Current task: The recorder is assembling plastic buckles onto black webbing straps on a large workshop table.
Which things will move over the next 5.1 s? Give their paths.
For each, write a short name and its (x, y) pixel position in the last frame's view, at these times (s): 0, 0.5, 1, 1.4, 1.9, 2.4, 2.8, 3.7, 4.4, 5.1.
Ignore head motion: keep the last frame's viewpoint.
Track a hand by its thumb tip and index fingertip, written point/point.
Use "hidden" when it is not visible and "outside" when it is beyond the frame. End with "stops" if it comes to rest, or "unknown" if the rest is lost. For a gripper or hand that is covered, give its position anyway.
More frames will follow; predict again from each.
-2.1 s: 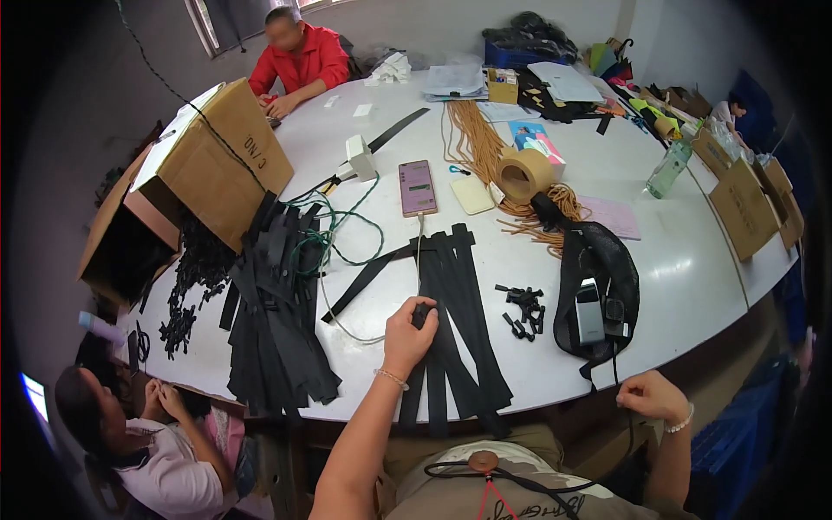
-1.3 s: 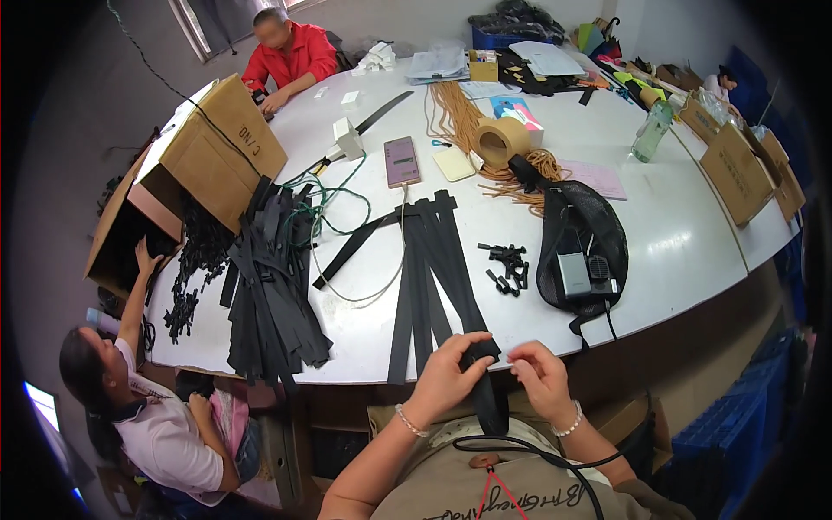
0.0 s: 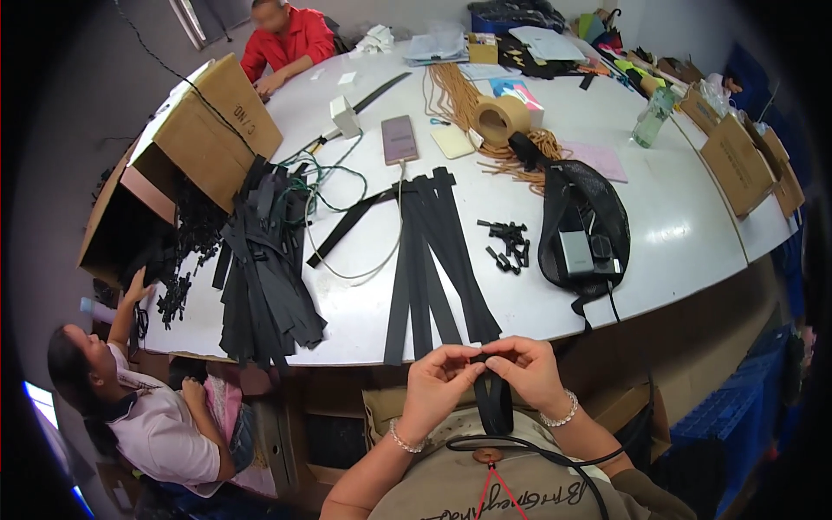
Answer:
left hand: (481, 369)/(478, 354) (477, 362)/(467, 345) (472, 362)/(468, 351) (471, 361)/(470, 356) (467, 358)/(465, 354) (472, 358)/(470, 342) (463, 356)/(467, 339) (464, 360)/(471, 352) (477, 371)/(468, 354) (482, 370)/(479, 364)
right hand: (493, 363)/(486, 350) (485, 354)/(479, 345) (480, 357)/(474, 349) (478, 356)/(473, 348) (476, 348)/(467, 341) (482, 352)/(474, 339) (482, 353)/(479, 354) (480, 359)/(482, 367) (486, 361)/(487, 360) (497, 361)/(494, 365)

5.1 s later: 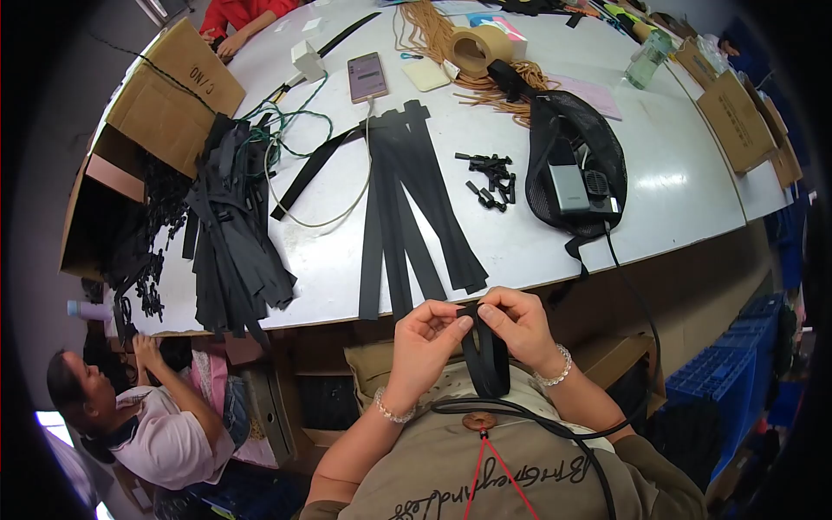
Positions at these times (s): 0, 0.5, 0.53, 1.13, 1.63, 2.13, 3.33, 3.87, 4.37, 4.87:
left hand: (468, 322)/(464, 315) (483, 324)/(483, 324) (483, 324)/(484, 323) (480, 319)/(479, 316) (478, 314)/(486, 313) (476, 311)/(485, 312) (478, 327)/(476, 319) (477, 325)/(475, 315) (476, 326)/(468, 312) (475, 324)/(469, 302)
right hand: (484, 312)/(482, 316) (500, 319)/(499, 325) (499, 318)/(499, 324) (496, 315)/(495, 314) (493, 307)/(492, 309) (492, 305)/(490, 308) (499, 323)/(498, 318) (492, 322)/(491, 320) (486, 319)/(480, 312) (485, 313)/(477, 306)

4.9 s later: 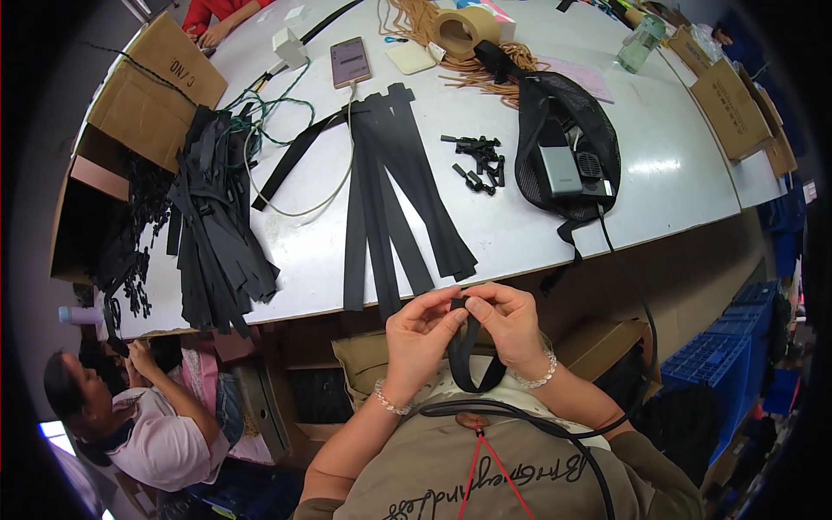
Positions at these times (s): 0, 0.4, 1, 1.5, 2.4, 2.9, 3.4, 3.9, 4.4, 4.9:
black webbing strap: (468, 355) (469, 353) (471, 356) (466, 360) (476, 353) (437, 343) (452, 345) (456, 350) (460, 354) (459, 344)
left hand: (464, 313)/(457, 291) (458, 311)/(458, 291) (461, 315)/(461, 298) (451, 314)/(454, 297) (416, 311)/(417, 294) (420, 323)/(416, 304) (433, 326)/(430, 309) (442, 334)/(442, 317) (447, 336)/(448, 323) (451, 336)/(449, 321)
right hand: (474, 301)/(465, 294) (474, 304)/(471, 303) (475, 306)/(473, 316) (464, 321)/(471, 334) outside (452, 320)/(451, 307) (455, 322)/(462, 332) (457, 326)/(471, 335) (461, 330)/(473, 336) (463, 325)/(468, 329)

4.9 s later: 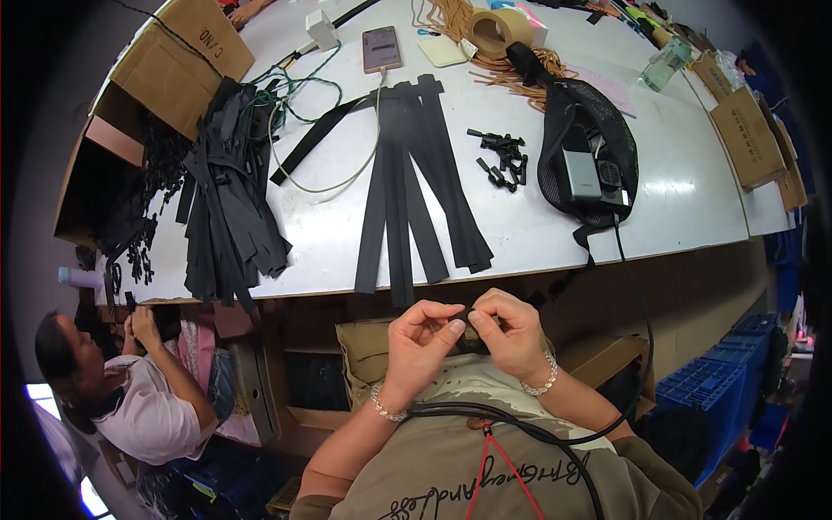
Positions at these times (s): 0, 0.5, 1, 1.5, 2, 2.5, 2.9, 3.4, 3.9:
right hand: (475, 316)/(480, 321) (481, 317)/(485, 317) (476, 323)/(473, 308) (477, 320)/(479, 309) (480, 319)/(476, 310) (479, 325)/(478, 308) (480, 334)/(485, 321) (480, 326)/(482, 333) (483, 323)/(488, 330)

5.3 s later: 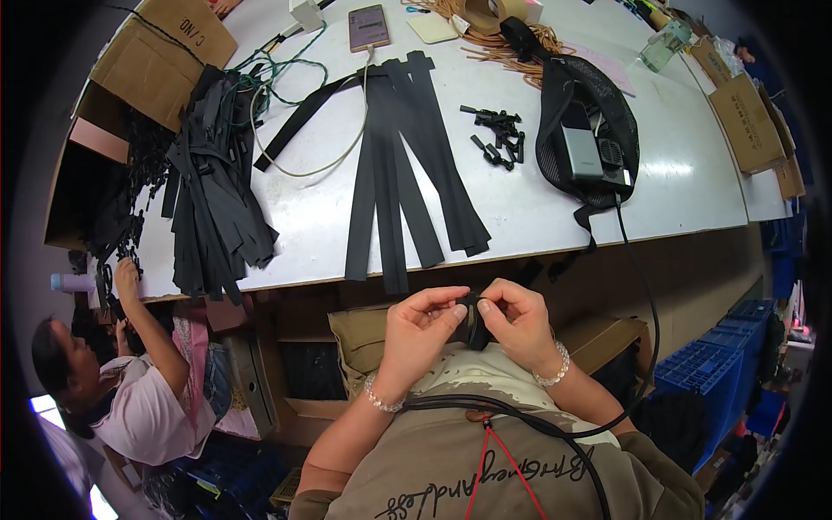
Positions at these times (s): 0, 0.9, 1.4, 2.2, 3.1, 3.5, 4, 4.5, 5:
black webbing strap: (474, 324) (474, 302) (475, 308) (479, 315) (470, 313) stops
left hand: (463, 312)/(465, 289) (462, 281)/(463, 283) (471, 296)/(468, 294) (475, 309)/(473, 303) (475, 317)/(471, 313) (473, 318)/(464, 313) (472, 316)/(467, 312) (470, 311)/(470, 307) (465, 309)/(464, 301)
right hand: (482, 305)/(486, 309) (482, 281)/(482, 285) (489, 299)/(487, 288) (494, 304)/(488, 291) (492, 308)/(488, 298) (492, 309)/(488, 299) (493, 310)/(490, 299) (489, 309)/(484, 299) (485, 306)/(484, 300)

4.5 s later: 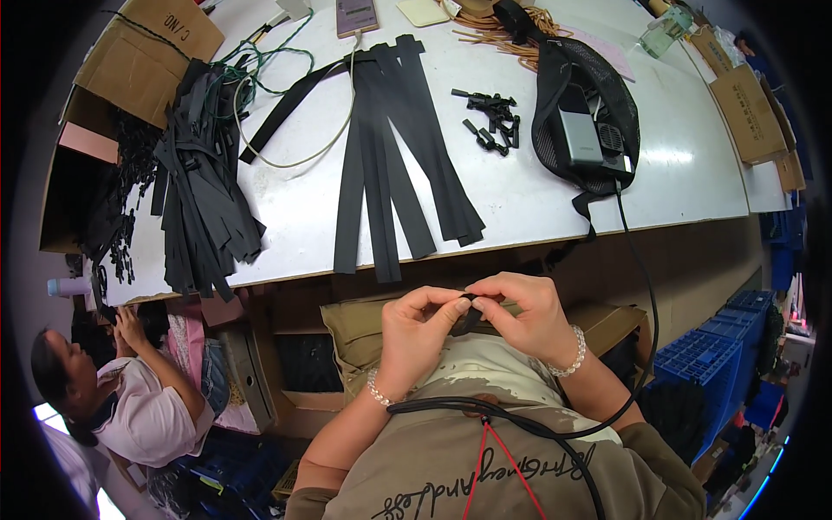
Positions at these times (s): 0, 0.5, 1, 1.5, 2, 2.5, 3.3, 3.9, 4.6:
black webbing strap: (467, 316) (465, 312) (464, 314) (465, 313) (465, 315) (464, 309) (466, 305) (464, 299) (464, 293)
left hand: (465, 303)/(465, 299) (459, 301)/(459, 293) (462, 301)/(460, 282) (458, 300)/(461, 280) (464, 305)/(463, 283) (462, 301)/(461, 279) (462, 293)/(457, 286) (459, 284)/(457, 281) (449, 270)/(453, 268)
right hand: (485, 302)/(480, 292) (481, 298)/(480, 293) (480, 294)/(480, 293) (477, 297)/(476, 299) (477, 297)/(477, 300) (476, 292)/(476, 294) (478, 285)/(476, 286) (476, 279)/(474, 280) (470, 266)/(468, 267)

